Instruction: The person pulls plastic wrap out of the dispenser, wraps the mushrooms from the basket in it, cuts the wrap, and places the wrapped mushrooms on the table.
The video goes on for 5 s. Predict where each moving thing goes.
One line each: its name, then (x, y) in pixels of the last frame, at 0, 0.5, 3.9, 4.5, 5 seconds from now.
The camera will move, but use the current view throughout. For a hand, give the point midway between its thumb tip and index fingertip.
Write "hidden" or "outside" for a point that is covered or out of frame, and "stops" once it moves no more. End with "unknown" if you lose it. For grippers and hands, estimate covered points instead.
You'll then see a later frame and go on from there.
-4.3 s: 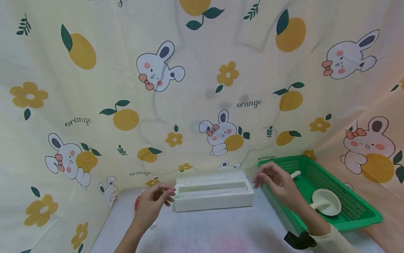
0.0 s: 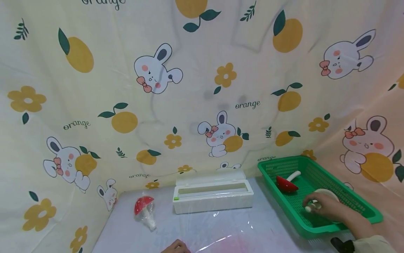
red-capped toy mushroom with white stem: (321, 201) (313, 207) (222, 235) (224, 234) (224, 226)
clear plastic wrap sheet: (223, 236) (223, 237) (207, 239) (209, 241) (211, 239)
left hand: outside outside outside outside (193, 246)
right hand: (309, 208) (300, 197) (203, 227) (203, 222) (227, 218)

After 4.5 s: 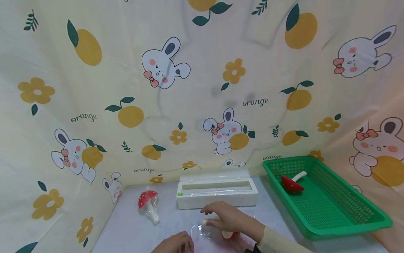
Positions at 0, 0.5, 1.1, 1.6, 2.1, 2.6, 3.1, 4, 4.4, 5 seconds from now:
red-capped toy mushroom with white stem: (227, 232) (227, 224) (229, 223) (229, 223) (229, 223) (229, 223) (226, 219) (224, 221) (223, 219) (221, 215)
clear plastic wrap sheet: (211, 238) (214, 236) (221, 236) (222, 236) (220, 228) (216, 222) (213, 220) (214, 221) (215, 220) (213, 217)
left hand: (197, 252) (196, 243) (196, 238) (195, 236) (194, 224) (194, 213) (192, 209) (202, 218) (206, 224) (207, 221)
right hand: (206, 219) (230, 216) (261, 249) (264, 248) (260, 220) (248, 209) (236, 206) (234, 212) (232, 218) (228, 211)

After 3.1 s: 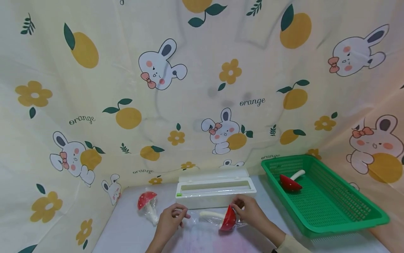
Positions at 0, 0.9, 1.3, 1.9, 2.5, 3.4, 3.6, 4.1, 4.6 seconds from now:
red-capped toy mushroom with white stem: (225, 219) (223, 220) (222, 219) (220, 214) (219, 205) (218, 195) (219, 192) (219, 185) (220, 176)
clear plastic wrap sheet: (212, 220) (213, 221) (214, 220) (213, 217) (211, 206) (210, 197) (211, 194) (211, 187) (211, 179)
left hand: (191, 209) (202, 218) (206, 224) (206, 220) (202, 207) (202, 195) (203, 195) (203, 188) (203, 178)
right hand: (235, 206) (233, 211) (231, 218) (227, 210) (229, 202) (225, 194) (225, 191) (226, 184) (226, 175)

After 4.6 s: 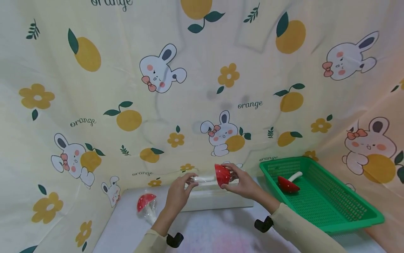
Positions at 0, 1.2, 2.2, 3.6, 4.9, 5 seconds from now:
red-capped toy mushroom with white stem: (218, 176) (219, 160) (220, 152) (226, 193) (226, 213) (225, 213)
clear plastic wrap sheet: (210, 181) (211, 169) (211, 163) (215, 195) (216, 211) (216, 210)
left hand: (202, 180) (201, 166) (201, 158) (206, 198) (209, 213) (209, 212)
right hand: (225, 176) (226, 160) (226, 152) (233, 191) (233, 211) (232, 209)

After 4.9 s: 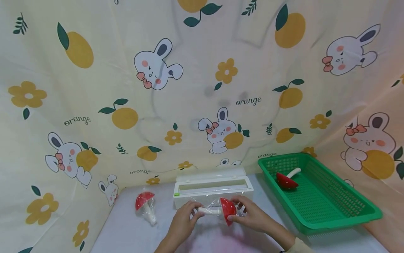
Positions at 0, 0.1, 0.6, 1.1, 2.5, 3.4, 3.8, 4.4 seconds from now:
red-capped toy mushroom with white stem: (224, 211) (224, 210) (222, 207) (221, 202) (222, 176) (219, 170) (220, 185) (222, 210)
clear plastic wrap sheet: (215, 209) (214, 208) (213, 205) (212, 201) (213, 179) (211, 175) (211, 185) (212, 209)
left hand: (208, 210) (208, 210) (206, 205) (204, 201) (203, 177) (200, 172) (201, 187) (206, 216)
right hand: (231, 208) (231, 206) (228, 207) (226, 202) (226, 174) (224, 170) (226, 184) (228, 209)

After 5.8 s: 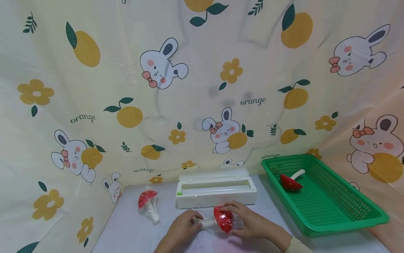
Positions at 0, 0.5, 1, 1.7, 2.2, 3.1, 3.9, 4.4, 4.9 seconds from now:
left hand: (206, 223) (190, 205) (186, 193) (189, 190) stops
right hand: (228, 222) (226, 217) (221, 198) (209, 183) (197, 183) (186, 192) stops

